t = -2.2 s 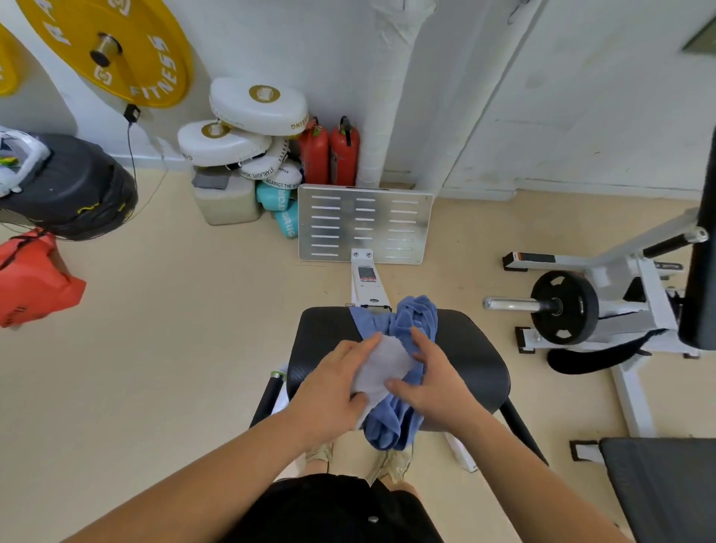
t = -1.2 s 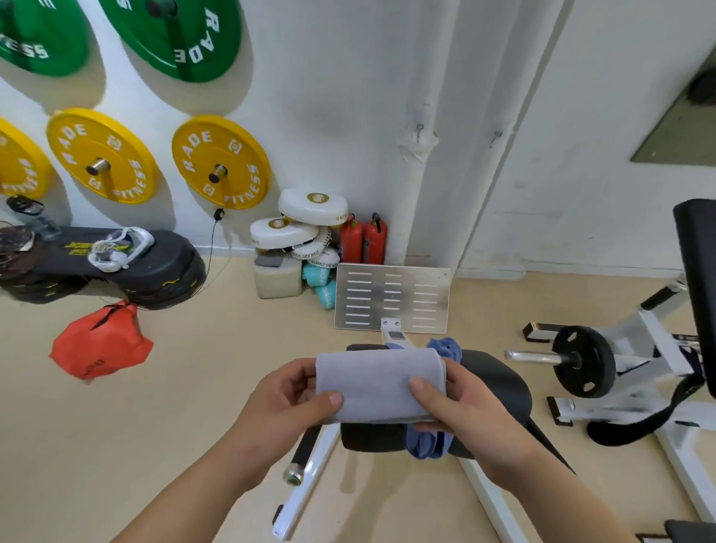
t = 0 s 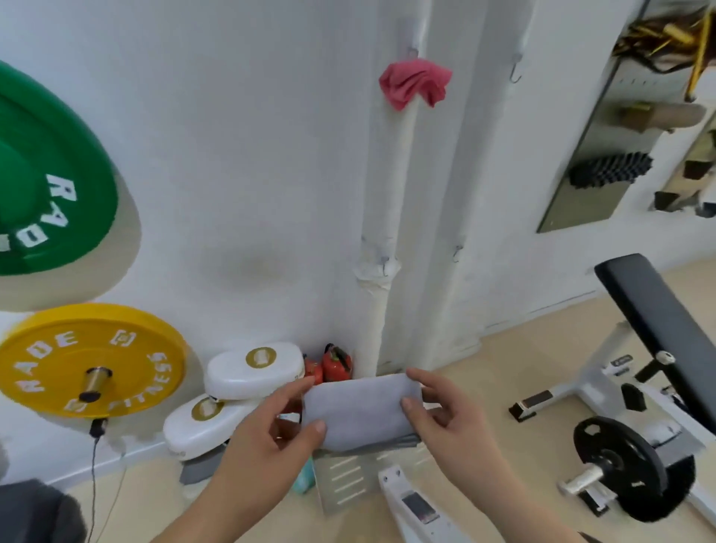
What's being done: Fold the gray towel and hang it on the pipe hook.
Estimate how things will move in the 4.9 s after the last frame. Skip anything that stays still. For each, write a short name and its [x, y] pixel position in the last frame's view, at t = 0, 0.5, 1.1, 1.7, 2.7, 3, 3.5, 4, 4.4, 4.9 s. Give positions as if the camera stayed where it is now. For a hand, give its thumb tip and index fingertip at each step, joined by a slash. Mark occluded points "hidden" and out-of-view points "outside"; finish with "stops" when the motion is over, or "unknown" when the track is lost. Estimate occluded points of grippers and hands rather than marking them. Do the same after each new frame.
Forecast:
gray towel: [362, 413] [409, 229] [503, 121] [523, 61] [529, 74] [528, 78] [523, 72] [528, 56] [518, 74] hidden
left hand: [322, 426]/[318, 379] [382, 236]/[385, 209] [487, 129]/[484, 106] [513, 67]/[504, 52] [517, 73]/[526, 59] [512, 72]/[523, 58] [514, 61]/[517, 57] [492, 116]/[489, 97] [442, 215]/[449, 204] [383, 326]/[394, 316]
right hand: [407, 403]/[405, 374] [436, 224]/[441, 207] [521, 113]/[526, 100] [537, 46]/[536, 46] [538, 65]/[525, 65] [541, 62]/[521, 70] [538, 54]/[535, 46] [516, 75]/[511, 71] [466, 190]/[460, 191] [431, 321]/[425, 316]

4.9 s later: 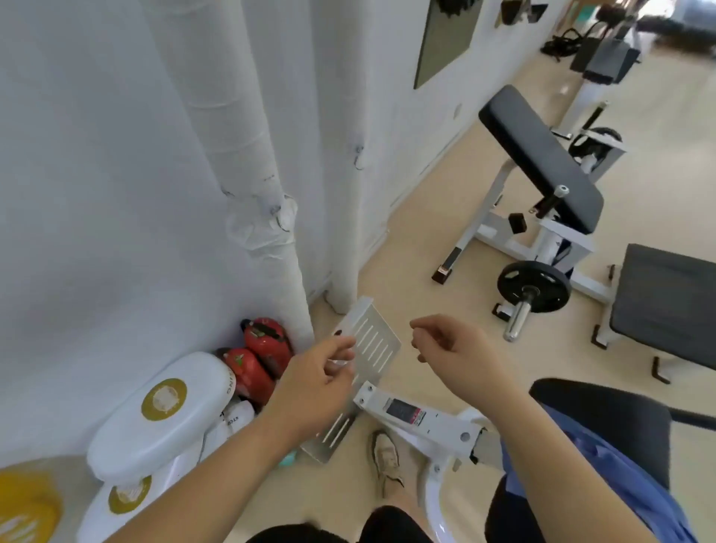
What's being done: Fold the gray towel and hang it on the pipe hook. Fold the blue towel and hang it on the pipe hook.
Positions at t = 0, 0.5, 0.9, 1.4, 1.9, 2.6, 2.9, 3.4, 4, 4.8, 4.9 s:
blue towel: [593, 476] [593, 476] [593, 476] [582, 505] [588, 515] outside outside [676, 492] [708, 489] outside outside
left hand: [351, 365]/[357, 337] outside outside outside outside outside outside outside outside outside outside
right hand: [418, 330]/[407, 325] outside outside outside outside outside outside outside outside outside outside

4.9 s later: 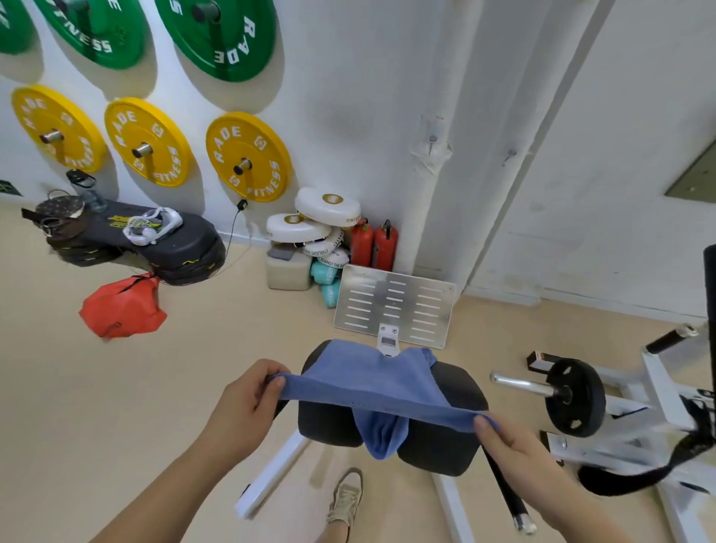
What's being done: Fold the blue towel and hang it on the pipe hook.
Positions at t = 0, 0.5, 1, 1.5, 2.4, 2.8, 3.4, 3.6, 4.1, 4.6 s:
blue towel: [375, 381] [363, 476] [373, 390] [370, 337] [371, 349] [374, 332] [410, 347] [427, 344] [427, 319] [399, 287]
left hand: [275, 379]/[288, 384] [243, 475]/[255, 485] [298, 358]/[305, 362] [325, 310]/[330, 312] [334, 336]/[340, 333] [333, 324]/[336, 320] [340, 335]/[337, 329] [349, 327]/[353, 315] [355, 289]/[341, 289] [342, 255]/[313, 263]
right hand: [476, 408]/[464, 432] [476, 526]/outside [449, 386]/[435, 391] [423, 325]/[422, 334] [404, 344]/[406, 345] [420, 338]/[424, 334] [468, 351]/[476, 346] [492, 343]/[495, 320] [504, 318]/[518, 315] [470, 287]/[488, 288]

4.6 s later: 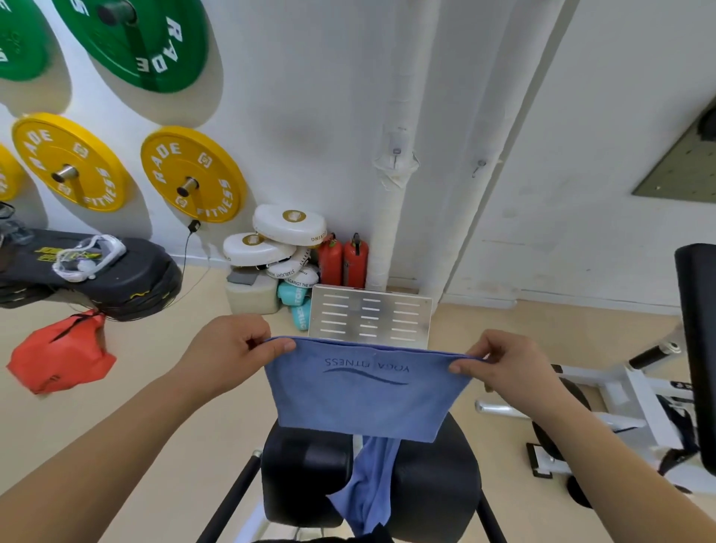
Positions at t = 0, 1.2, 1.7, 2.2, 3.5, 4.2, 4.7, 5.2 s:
blue towel: [364, 389] [361, 499] [354, 468] [355, 467] [283, 436] [308, 442] [312, 439] [325, 432]
left hand: [291, 340]/[253, 355] [269, 513]/[269, 517] [280, 449]/[281, 449] [288, 442]/[289, 438] [237, 395]/[233, 404] [338, 427]/[340, 426] [299, 445]/[287, 438] [320, 445]/[319, 435]
right hand: [453, 367]/[474, 368] [455, 530]/[456, 534] [414, 438]/[414, 438] [403, 436]/[405, 437] [339, 427]/[342, 430] [362, 450]/[354, 442] [318, 451]/[320, 417] [337, 445]/[326, 412]

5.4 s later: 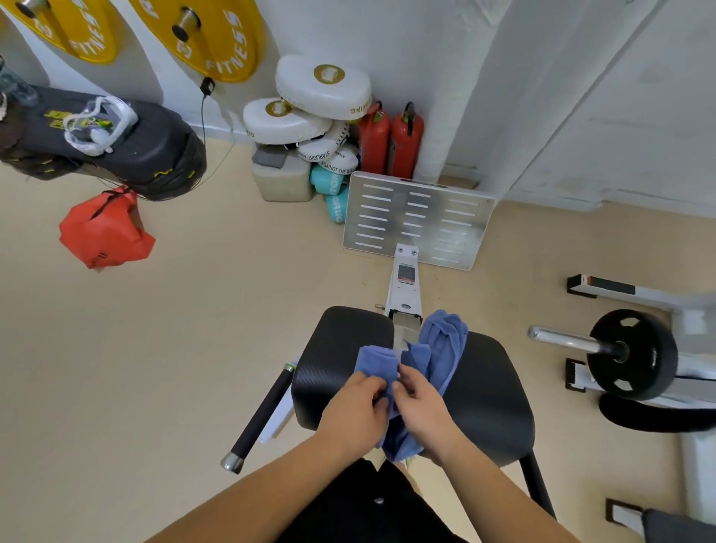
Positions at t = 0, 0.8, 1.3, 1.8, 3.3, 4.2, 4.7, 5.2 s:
blue towel: [378, 372] [386, 411] [353, 481] [288, 462] outside outside [483, 16] [487, 13]
left hand: [383, 394]/[387, 390] [361, 427]/[380, 399] outside/[316, 500] outside/[192, 478] outside outside outside outside
right hand: [393, 387]/[387, 369] [377, 450]/[377, 386] [372, 537]/[382, 514] outside/[314, 495] outside outside outside outside

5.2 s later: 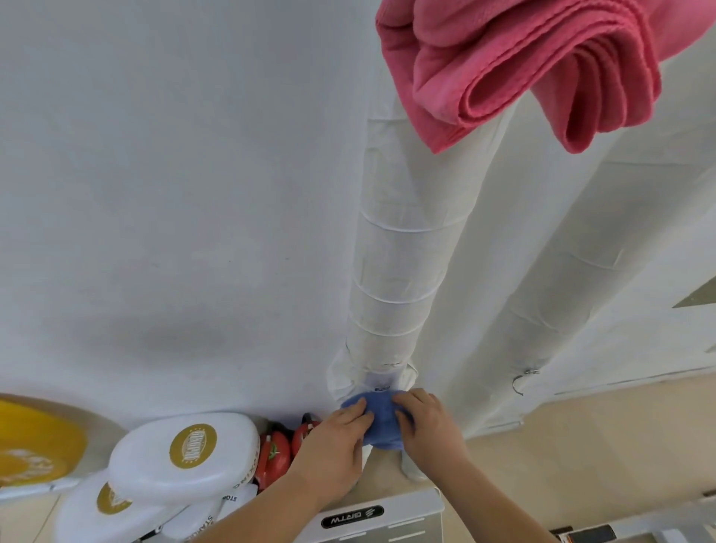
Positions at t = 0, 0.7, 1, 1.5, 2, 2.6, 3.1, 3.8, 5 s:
left hand: [361, 435]/[376, 412] [368, 436]/[378, 406] [355, 437]/[366, 408] [322, 500]/[341, 474] outside unknown
right hand: [402, 415]/[393, 410] [404, 431]/[382, 412] [412, 428]/[393, 402] [434, 513]/[420, 483] outside unknown

